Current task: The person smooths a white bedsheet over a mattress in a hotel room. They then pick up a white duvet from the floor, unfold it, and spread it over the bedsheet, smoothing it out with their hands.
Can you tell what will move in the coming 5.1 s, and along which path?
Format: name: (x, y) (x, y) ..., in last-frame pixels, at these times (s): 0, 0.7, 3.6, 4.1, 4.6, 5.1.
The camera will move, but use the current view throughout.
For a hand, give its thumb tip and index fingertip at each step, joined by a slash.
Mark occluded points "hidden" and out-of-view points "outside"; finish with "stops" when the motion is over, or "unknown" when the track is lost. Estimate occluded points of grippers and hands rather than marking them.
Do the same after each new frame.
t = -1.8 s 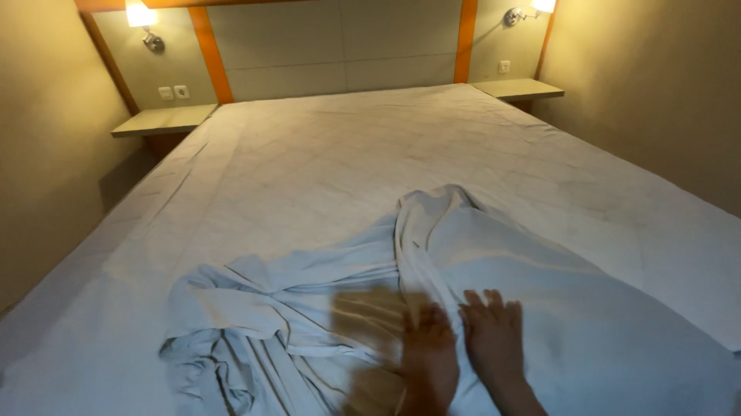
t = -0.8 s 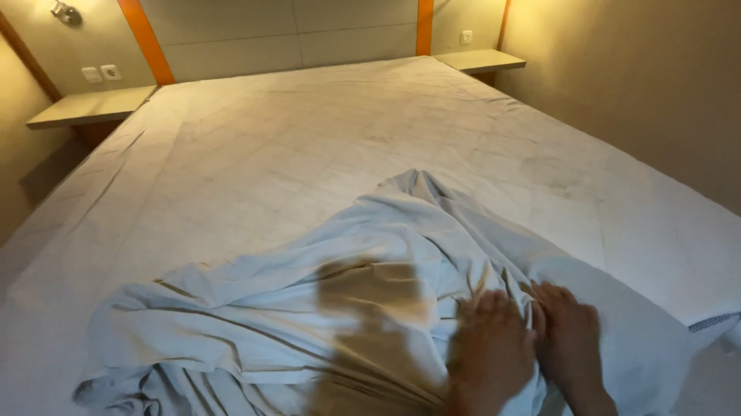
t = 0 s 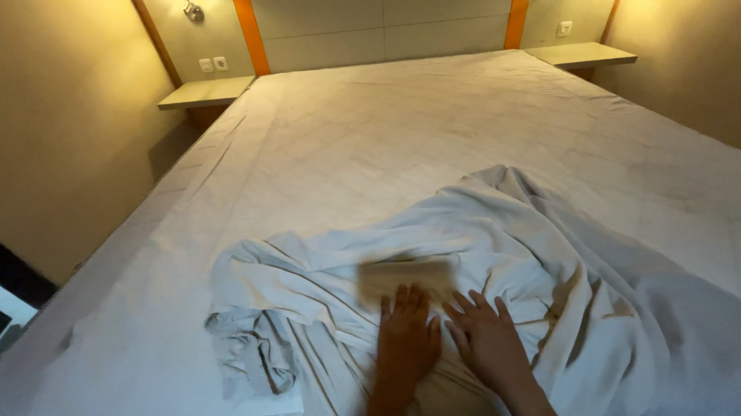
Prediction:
crumpled white bedsheet: (463, 295) (455, 311) (454, 33) stops
left hand: (436, 320)/(424, 292) (434, 334)/(421, 302) (278, 118)/(240, 80) outside outside outside

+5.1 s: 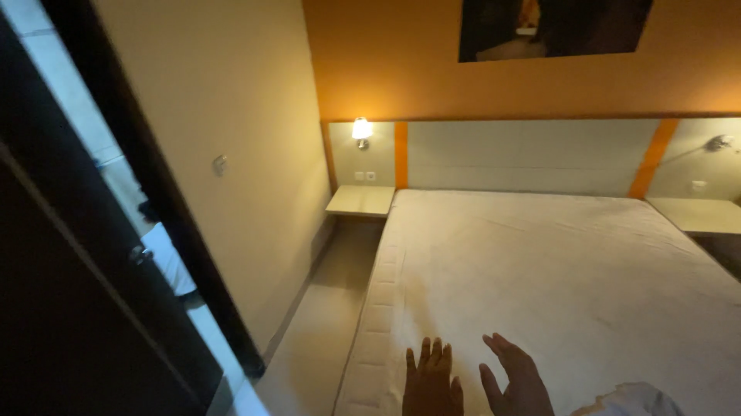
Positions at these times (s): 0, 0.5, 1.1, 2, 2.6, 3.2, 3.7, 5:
left hand: (458, 384)/(443, 345) (450, 379)/(451, 345) (451, 391)/(459, 357) (432, 378)/(452, 353) (422, 393)/(448, 372) (428, 413)/(456, 388) (425, 412)/(456, 395) outside
right hand: (484, 369)/(488, 337) (482, 375)/(497, 352) (484, 395)/(500, 372) (461, 414)/(486, 402) outside outside outside outside

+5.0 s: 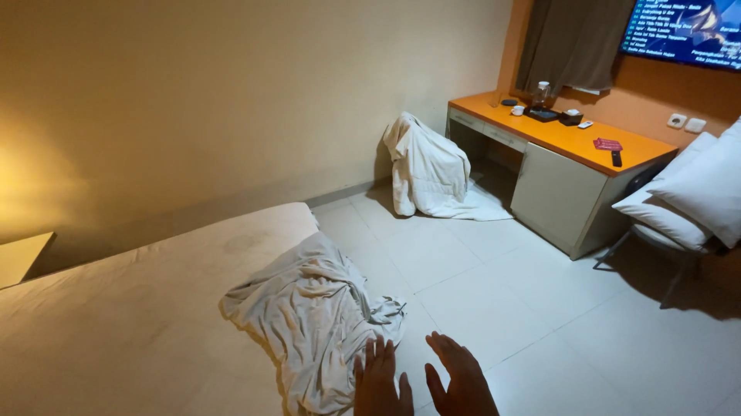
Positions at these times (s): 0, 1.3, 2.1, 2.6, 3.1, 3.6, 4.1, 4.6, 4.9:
crumpled white bedsheet: (315, 324) (315, 324) (315, 324) (315, 324) (315, 324) (338, 314) (333, 313) (333, 321) (331, 322)
left hand: (403, 375)/(385, 341) (388, 409)/(365, 373) (376, 408)/(356, 383) (374, 415)/(357, 396) (364, 414)/(352, 398) (363, 402)/(340, 391) (360, 397)/(347, 387) outside/(340, 406) outside/(340, 407)
right hand: (430, 366)/(429, 335) (410, 400)/(407, 367) (400, 390)/(395, 364) (376, 406)/(371, 384) (370, 404)/(364, 387) (372, 395)/(370, 372) (371, 389)/(366, 371) (367, 406)/(357, 392) outside/(359, 404)

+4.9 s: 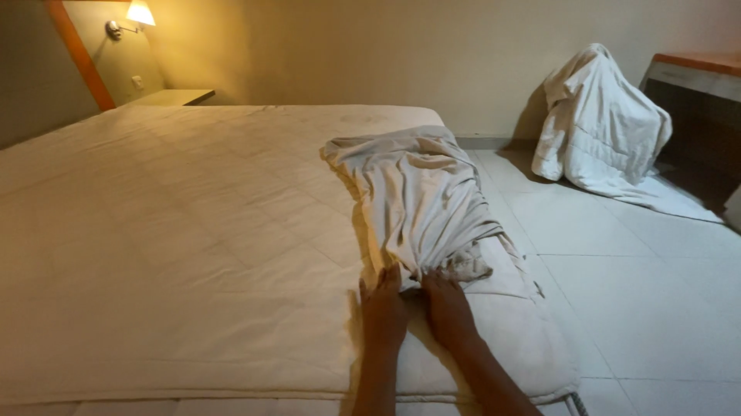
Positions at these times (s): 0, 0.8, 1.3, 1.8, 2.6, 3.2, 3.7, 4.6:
crumpled white bedsheet: (415, 199) (420, 201) (420, 202) (422, 201) (419, 209) (421, 207) (412, 204) (403, 228)
left hand: (399, 297)/(395, 265) (416, 273)/(385, 247) (419, 288)/(416, 263) (428, 287)/(413, 266) (427, 321)/(430, 294) (443, 300)/(401, 269) (421, 303)/(414, 282) (369, 361)/(374, 336)
right hand: (430, 297)/(423, 277) (437, 285)/(436, 250) (438, 292)/(441, 266) (443, 292)/(445, 258) (441, 316)/(444, 310) (455, 315)/(455, 291) (428, 304)/(425, 283) (389, 365)/(392, 341)

